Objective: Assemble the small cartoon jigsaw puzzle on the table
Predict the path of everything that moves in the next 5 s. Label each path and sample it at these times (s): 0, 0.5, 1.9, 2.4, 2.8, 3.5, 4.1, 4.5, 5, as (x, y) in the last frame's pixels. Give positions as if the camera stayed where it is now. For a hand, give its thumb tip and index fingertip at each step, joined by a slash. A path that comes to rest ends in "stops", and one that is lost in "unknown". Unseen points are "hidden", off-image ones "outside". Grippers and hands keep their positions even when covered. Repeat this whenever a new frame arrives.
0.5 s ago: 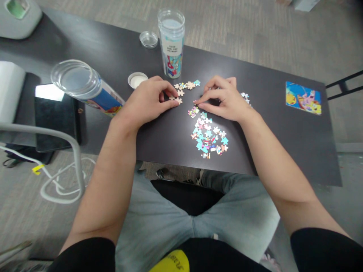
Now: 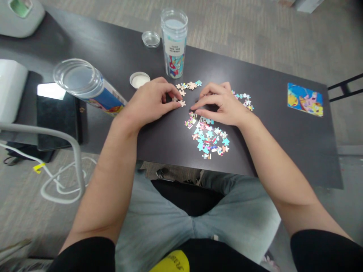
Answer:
pink puzzle piece: hidden hidden hidden (183, 97) (184, 100) (184, 100) (184, 100) (189, 103) hidden
yellow patterned puzzle piece: hidden hidden (185, 88) (185, 88) (184, 86) (185, 93) (186, 93) (193, 92) hidden
left hand: (180, 107)/(181, 101) (185, 110)/(189, 101) (179, 102)/(182, 93) (180, 100)/(183, 96) (176, 102)/(184, 91) (177, 99)/(179, 97) (173, 100)/(181, 95) (173, 98)/(178, 94) (183, 100)/(191, 86)
right hand: (194, 112)/(189, 111) (193, 108)/(189, 105) (216, 89)/(219, 81) (219, 79)/(219, 73) (208, 87)/(205, 85) (212, 88)/(209, 91) (189, 114)/(183, 99) (195, 111)/(188, 105) (200, 100)/(197, 90)

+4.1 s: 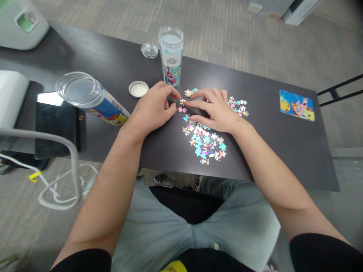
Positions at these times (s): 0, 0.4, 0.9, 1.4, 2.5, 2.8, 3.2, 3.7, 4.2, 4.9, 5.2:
teal puzzle piece: (195, 91) (195, 91) (195, 92) (194, 105) (175, 111) (175, 111) (175, 111) (175, 111) (185, 112) (184, 112) (199, 103)
cream puzzle piece: (188, 93) (188, 93) (189, 94) (183, 103) (180, 99) (179, 100) (181, 99) stops
left hand: (171, 107)/(179, 102) (171, 105)/(176, 101) (180, 107)/(189, 94) (182, 107)/(186, 102) (173, 100)/(180, 96) (176, 103)/(178, 99) (177, 103)/(180, 100) (173, 108)/(175, 101) (180, 110)/(179, 102) (174, 105)/(182, 105) (173, 104)/(181, 102)
right hand: (187, 120)/(181, 106) (192, 118)/(186, 112) (197, 107)/(194, 98) (196, 110)/(191, 107) (189, 108)/(188, 104) (194, 106)/(193, 107) (193, 108)/(194, 106) (199, 108)/(198, 108) (199, 108)/(199, 108) (189, 123)/(184, 111) (202, 105)/(198, 98)

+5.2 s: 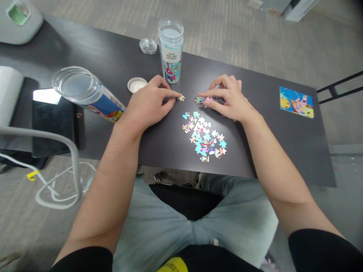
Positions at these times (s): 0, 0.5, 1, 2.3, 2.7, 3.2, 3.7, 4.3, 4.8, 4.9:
pile of turquoise and white puzzle pieces: (206, 137) (206, 137) (206, 137) (202, 114) (207, 114) (200, 116) (198, 108) (196, 101) (200, 96) (201, 94)
pile of multicolored puzzle pieces: (222, 102) (220, 94) (231, 93) (241, 94) (249, 99) (250, 97) (246, 92) (249, 89) (251, 92) (251, 92)
left hand: (173, 101)/(181, 99) (175, 105)/(182, 102) (188, 111)/(191, 104) (218, 120)/(212, 101) (229, 128)/(230, 113) (219, 129)/(199, 93) (217, 117)/(208, 92) (215, 111)/(211, 94) (216, 105)/(208, 84) (216, 104)/(208, 84)
right hand: (201, 102)/(197, 95) (206, 95)/(207, 80) (201, 100)/(196, 88) (222, 90)/(217, 80) (231, 96)/(231, 83) (234, 99)/(240, 81) (235, 89)/(234, 80) (231, 92)/(232, 80) (231, 94)/(238, 80) (232, 94)/(238, 81)

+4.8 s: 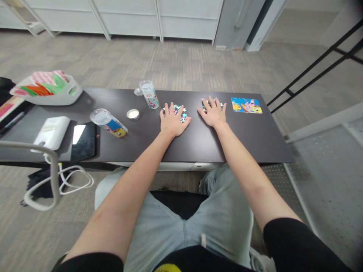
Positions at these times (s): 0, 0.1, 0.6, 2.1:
left hand: (189, 118)/(181, 106) (188, 117)/(182, 106) (184, 122)/(178, 106) (181, 134)/(186, 128)
right hand: (199, 109)/(203, 99) (199, 109)/(204, 100) (193, 112)/(191, 105) (190, 126)/(186, 117)

